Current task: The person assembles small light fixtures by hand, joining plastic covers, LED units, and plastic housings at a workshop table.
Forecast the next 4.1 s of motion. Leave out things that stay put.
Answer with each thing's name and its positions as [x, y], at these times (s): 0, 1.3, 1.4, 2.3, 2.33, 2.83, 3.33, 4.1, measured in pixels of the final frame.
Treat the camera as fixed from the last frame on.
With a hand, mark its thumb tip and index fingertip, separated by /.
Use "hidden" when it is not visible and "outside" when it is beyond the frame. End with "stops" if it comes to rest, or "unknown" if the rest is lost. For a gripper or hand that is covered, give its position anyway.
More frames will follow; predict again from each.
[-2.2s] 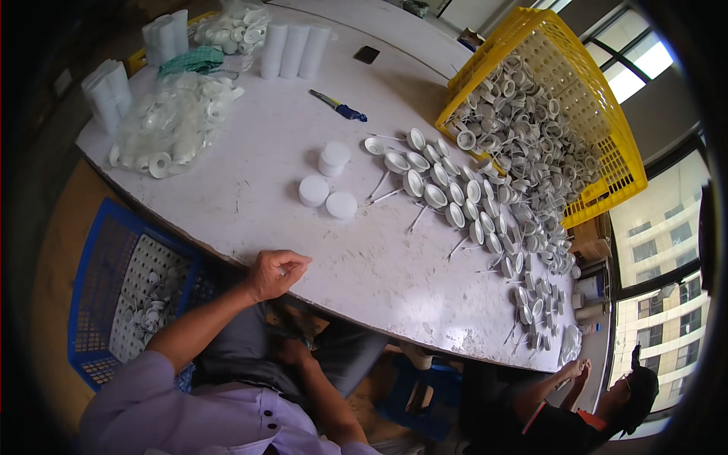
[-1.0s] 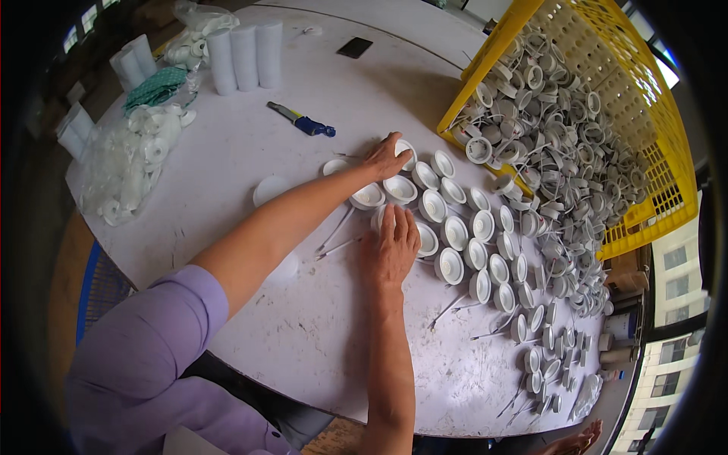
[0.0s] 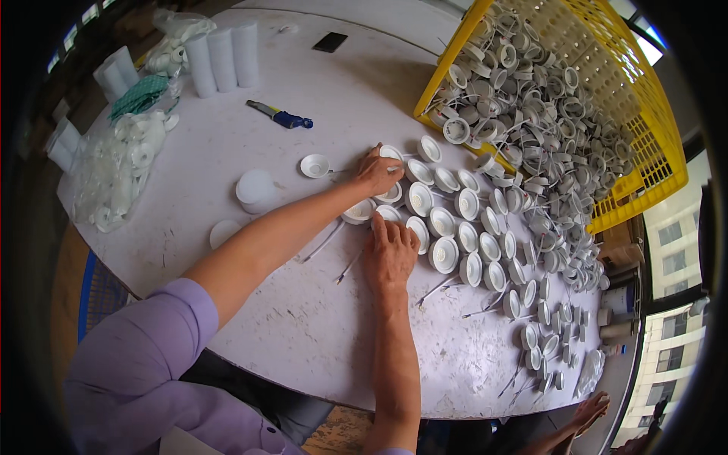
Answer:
white lamp housing with wire: [390, 158] [423, 225] [426, 231] [442, 260] [443, 260] hidden hidden hidden
white lamp housing with wire: [387, 218] [442, 298] [447, 304] [459, 334] [459, 335] hidden hidden hidden
white lamp housing with wire: [358, 209] [409, 307] [415, 315] [426, 355] [426, 357] hidden hidden hidden
white lamp housing with wire: [430, 148] [430, 148] [430, 148] [430, 148] [430, 148] [430, 148] [430, 167] [433, 202]
left hand: [402, 174]/[399, 164] [436, 241]/[431, 226] [439, 248]/[434, 232] [449, 277]/[445, 254] [449, 279]/[445, 254] [272, 344]/[279, 325] [240, 337]/[243, 329] [244, 337]/[247, 326]
right hand: [376, 237]/[379, 214] [433, 315]/[436, 298] [437, 322]/[441, 306] [458, 354]/[458, 339] [461, 357]/[460, 341] [399, 298]/[415, 274] [421, 176]/[435, 155] [437, 213]/[435, 194]

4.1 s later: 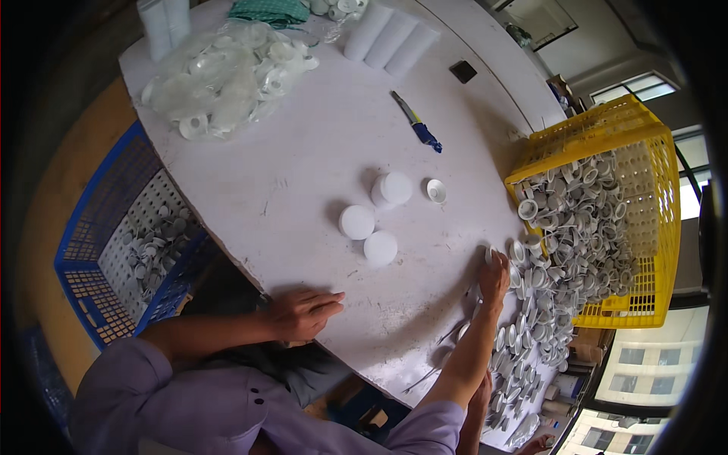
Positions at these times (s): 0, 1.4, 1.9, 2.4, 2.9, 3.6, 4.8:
white plastic cover disc: hidden [383, 248] [385, 243] [382, 250] [339, 322] [339, 345] [336, 352]
left hand: [323, 313]/[335, 307] [325, 306]/[337, 298] [326, 302]/[335, 296] [329, 299]/[336, 292] [338, 322]/[337, 323] [328, 346]/[334, 341] [329, 350]/[334, 348]
right hand: [489, 265]/[494, 251] [374, 270]/[387, 255] [384, 265]/[386, 255] [382, 273]/[383, 263] [346, 345]/[364, 334] [350, 353]/[347, 348] [352, 361]/[347, 355]

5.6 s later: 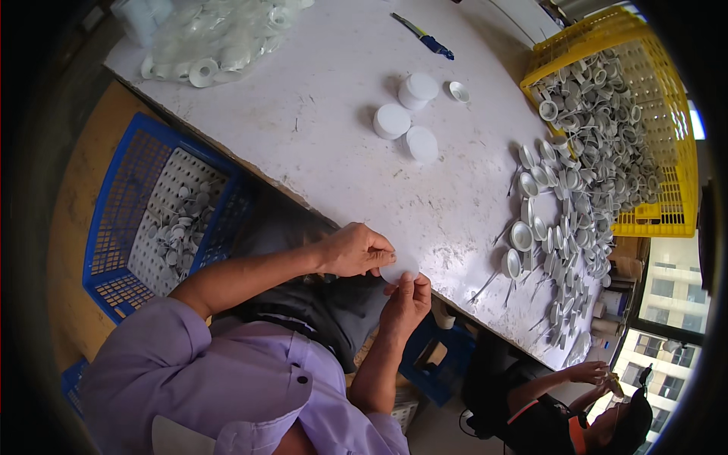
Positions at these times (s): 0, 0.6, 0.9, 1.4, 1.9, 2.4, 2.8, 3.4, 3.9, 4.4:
white plastic cover disc: [399, 268] [408, 270] [409, 269] [408, 273] [418, 272] [414, 308] [444, 326] [438, 280] [405, 250] [391, 236]
white LED lamp housing with wire: hidden hidden hidden hidden [547, 311] [547, 311] [471, 256] [426, 256] [388, 237] [386, 235]
left hand: [391, 260]/[391, 260] [387, 245]/[377, 240] [388, 246]/[376, 240] [376, 237]/[369, 239] [366, 253]/[357, 252] [426, 255]/[430, 226] [458, 272]/[456, 228] [410, 274]/[429, 225] [380, 263]/[395, 216] [390, 256]/[396, 218]
right hand: [409, 275]/[409, 276] [419, 277]/[417, 277] [420, 277]/[418, 277] [419, 280]/[416, 278] [427, 282]/[426, 280] [421, 317]/[422, 314] [449, 335]/[451, 332] [448, 287]/[451, 281] [414, 257]/[412, 259] [403, 248]/[404, 247]

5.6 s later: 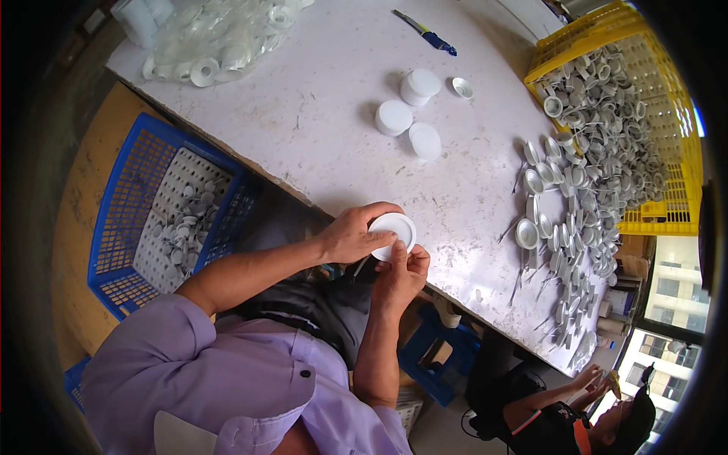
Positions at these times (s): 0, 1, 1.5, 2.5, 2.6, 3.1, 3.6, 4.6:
white plastic cover disc: [392, 235] [180, 206] hidden hidden hidden hidden hidden hidden
white LED lamp housing with wire: [392, 235] [165, 207] hidden hidden hidden hidden hidden hidden
white LED lamp housing with wire: hidden hidden hidden hidden hidden [511, 271] [498, 255] [359, 191]
left hand: [394, 236]/[399, 216] [182, 204]/[176, 199] [219, 251]/[215, 242] [241, 265]/[238, 259] [233, 265]/[234, 260] [254, 217]/[259, 208] [403, 274]/[411, 264] [363, 220]/[354, 167]
right hand: [402, 243]/[408, 245] [435, 238]/[436, 234] [437, 251]/[436, 249] [426, 293]/[426, 292] [424, 290]/[425, 288] [451, 235]/[456, 229] [473, 277]/[482, 282] [444, 155]/[445, 168]

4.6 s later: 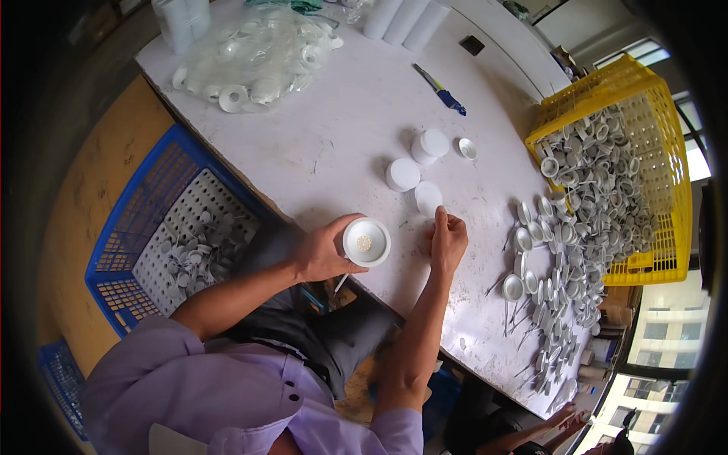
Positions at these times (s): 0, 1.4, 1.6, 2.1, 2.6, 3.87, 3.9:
white LED lamp housing with wire: [366, 241] [381, 233] [373, 236] [383, 262] stops
white plastic cover disc: [428, 198] [401, 275] [406, 296] [400, 277] [383, 266] [374, 259] [374, 259]
left hand: [365, 266]/[362, 217] [382, 256]/[380, 205] [372, 259]/[373, 209] [377, 293]/[387, 234] [385, 286]/[391, 242] [377, 272]/[384, 241] [377, 272]/[384, 241]
right hand: [444, 213]/[443, 224] [408, 293]/[408, 287] [412, 302]/[418, 292] [403, 292]/[416, 282] [391, 281]/[401, 272] [381, 274]/[392, 267] [381, 274]/[391, 267]

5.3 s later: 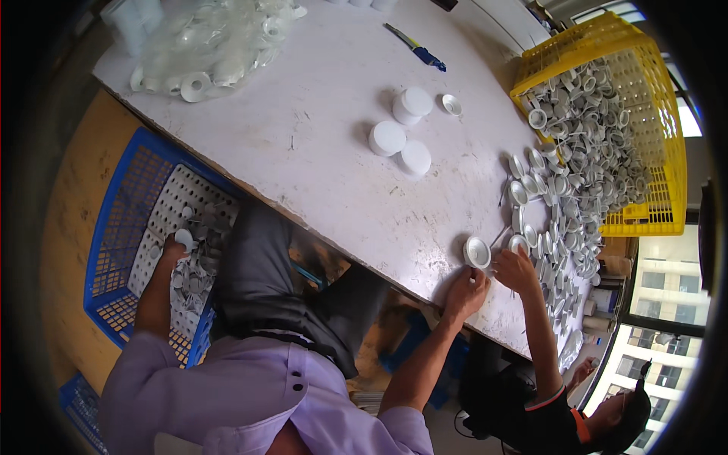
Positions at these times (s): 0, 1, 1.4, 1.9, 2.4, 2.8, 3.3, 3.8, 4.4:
white LED lamp housing with wire: [477, 253] [310, 226] [299, 227] [310, 233] [361, 211] [365, 221] [354, 212] [367, 231] [366, 229]
white plastic cover disc: [415, 157] [415, 157] [413, 155] [434, 173] [404, 234] [397, 244] [406, 247] [381, 242] [369, 232]
left hand: [184, 246]/[180, 234] [321, 264]/[313, 194] [314, 259]/[299, 201] [322, 261]/[310, 208] [369, 241]/[361, 184] [372, 249]/[368, 195] [360, 243]/[355, 187] [371, 265]/[374, 204] [372, 243]/[373, 207]
right hand: [468, 268]/[473, 269] [314, 252]/[319, 254] [428, 155]/[436, 167] [445, 174]/[442, 181] [411, 245]/[409, 235] [408, 249]/[403, 248] [412, 253]/[409, 251] [389, 248]/[386, 237] [381, 239]/[381, 237]

